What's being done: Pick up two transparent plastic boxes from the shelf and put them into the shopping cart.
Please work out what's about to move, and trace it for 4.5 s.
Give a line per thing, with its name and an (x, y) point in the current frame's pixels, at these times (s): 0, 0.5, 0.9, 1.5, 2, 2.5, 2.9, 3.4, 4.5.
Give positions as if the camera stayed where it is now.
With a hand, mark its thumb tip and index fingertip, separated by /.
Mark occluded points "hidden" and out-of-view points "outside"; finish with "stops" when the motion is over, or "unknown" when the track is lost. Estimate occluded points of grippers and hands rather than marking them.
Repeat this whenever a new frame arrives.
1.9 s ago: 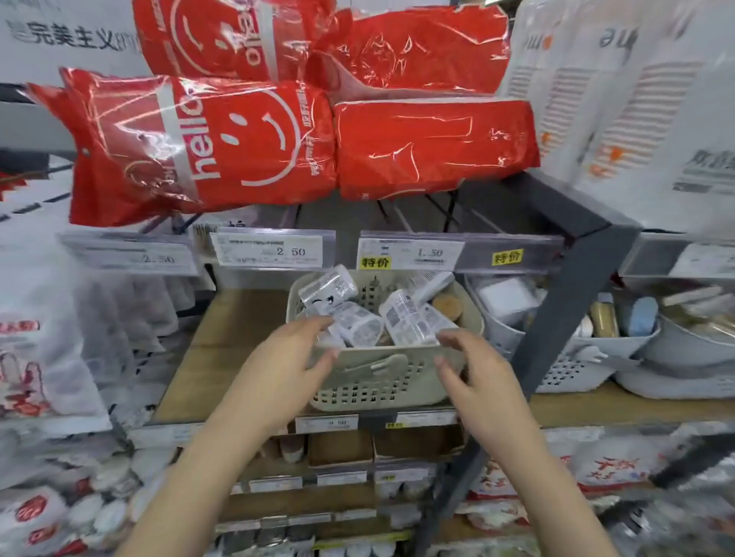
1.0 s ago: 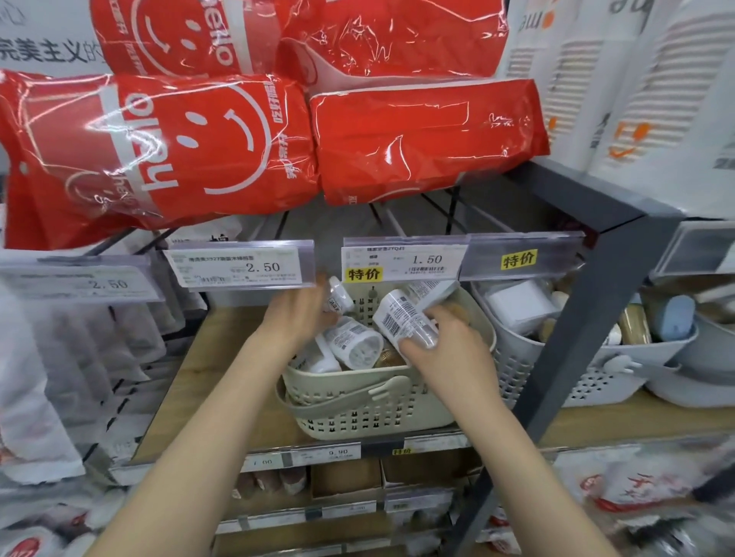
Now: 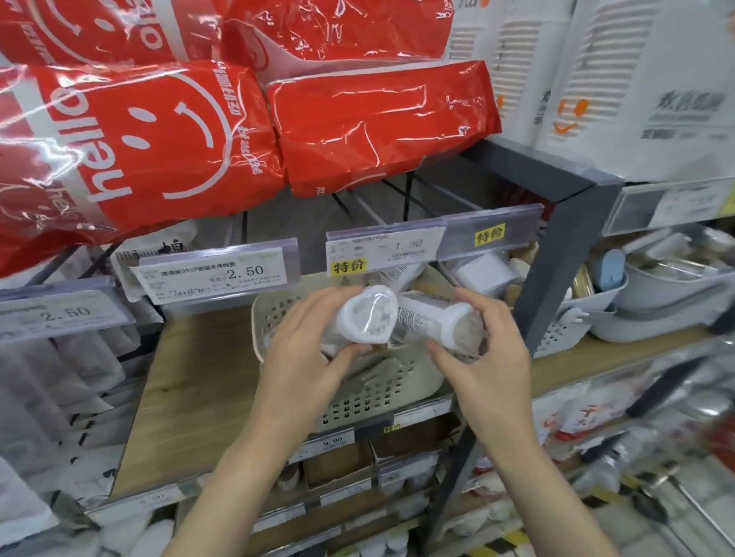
transparent plastic box: (363, 317) (562, 404) outside outside outside outside outside outside outside
transparent plastic box: (441, 323) (695, 454) outside outside outside outside outside outside outside
left hand: (374, 347)/(367, 291) (587, 445)/(556, 366) outside outside outside outside outside outside outside
right hand: (429, 339)/(456, 289) (652, 467)/(711, 424) outside outside outside outside outside outside outside

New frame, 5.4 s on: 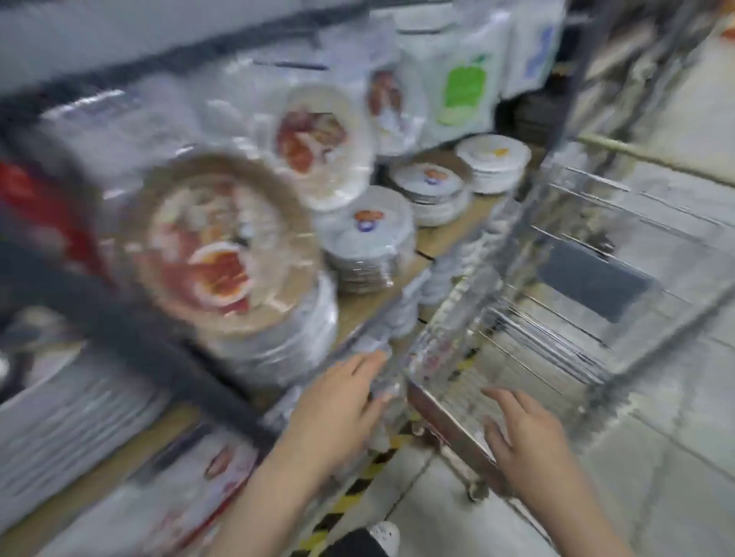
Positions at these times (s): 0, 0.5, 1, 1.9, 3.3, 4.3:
left hand: (385, 388)/(385, 346) outside unknown
right hand: (475, 421)/(469, 396) outside unknown

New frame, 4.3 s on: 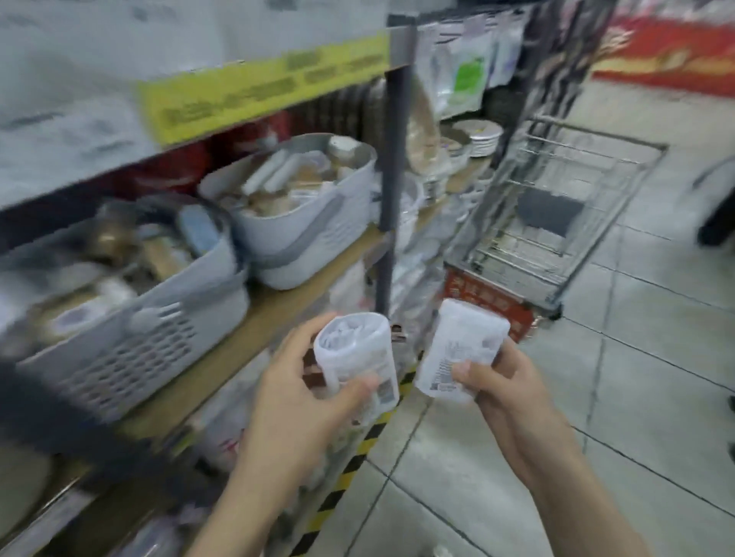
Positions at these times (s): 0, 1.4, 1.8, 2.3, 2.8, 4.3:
transparent plastic box: (357, 362) (521, 219) (522, 234) (508, 276) (508, 298) (518, 281)
transparent plastic box: (462, 350) (582, 245) (561, 249) (528, 299) (520, 317) (527, 298)
left hand: (382, 386)/(354, 323) (519, 229)/(514, 219) (521, 241)/(514, 237) (502, 288)/(507, 280) (501, 307)/(511, 301) (495, 281)/(493, 285)
right hand: (449, 381)/(449, 326) (578, 240)/(588, 245) (555, 251)/(565, 245) (522, 296)/(534, 296) (521, 316)/(523, 312) (537, 286)/(535, 287)

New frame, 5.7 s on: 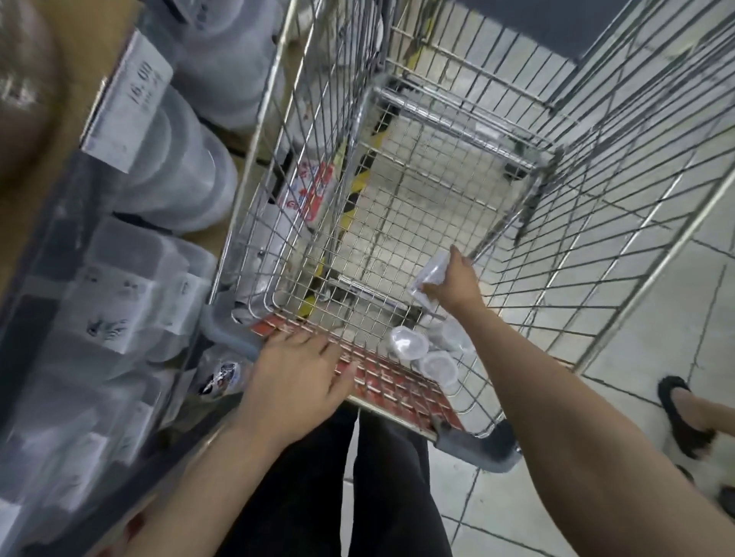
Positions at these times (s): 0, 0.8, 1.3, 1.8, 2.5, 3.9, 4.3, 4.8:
transparent plastic box: (431, 279) (417, 323) (419, 317) (426, 321) stops
left hand: (353, 359)/(330, 365) (351, 357)/(332, 363) (348, 360)/(329, 367) (349, 357)/(342, 346) unknown
right hand: (419, 294)/(447, 254) (425, 320)/(406, 301) (416, 312)/(409, 300) (479, 290)/(475, 276) unknown

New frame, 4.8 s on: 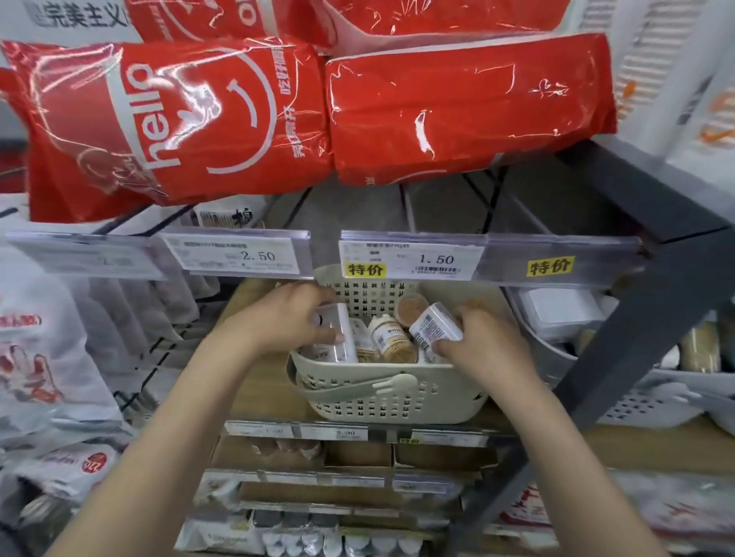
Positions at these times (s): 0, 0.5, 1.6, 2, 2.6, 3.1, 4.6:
transparent plastic box: (334, 333) (334, 333) (669, 499) outside outside outside outside
transparent plastic box: (435, 330) (452, 313) outside hidden outside outside outside
left hand: (345, 334)/(345, 301) (338, 348)/(362, 303) outside/(626, 497) outside outside outside outside
right hand: (433, 337)/(448, 319) (441, 309)/(466, 286) outside unknown

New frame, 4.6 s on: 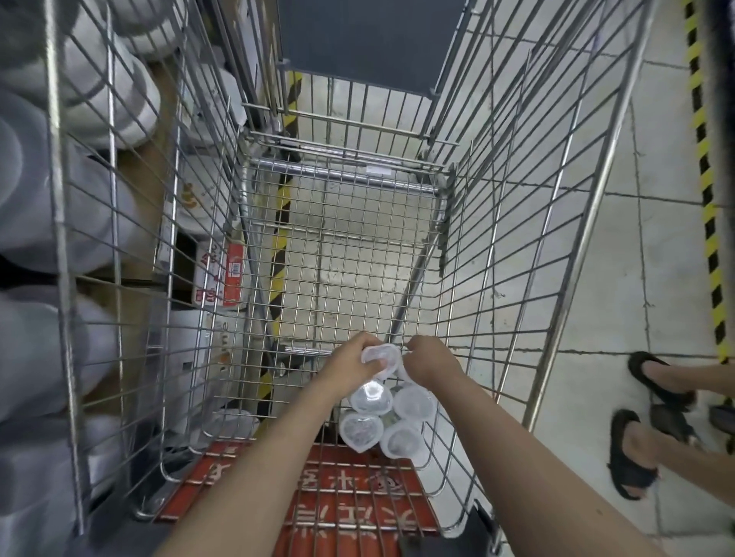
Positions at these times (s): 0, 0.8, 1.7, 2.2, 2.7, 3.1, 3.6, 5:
transparent plastic box: (408, 368) (408, 369) outside hidden hidden hidden hidden hidden
left hand: (382, 362)/(382, 344) (348, 345)/(351, 334) unknown
right hand: (414, 357)/(409, 349) (420, 354)/(420, 341) outside unknown

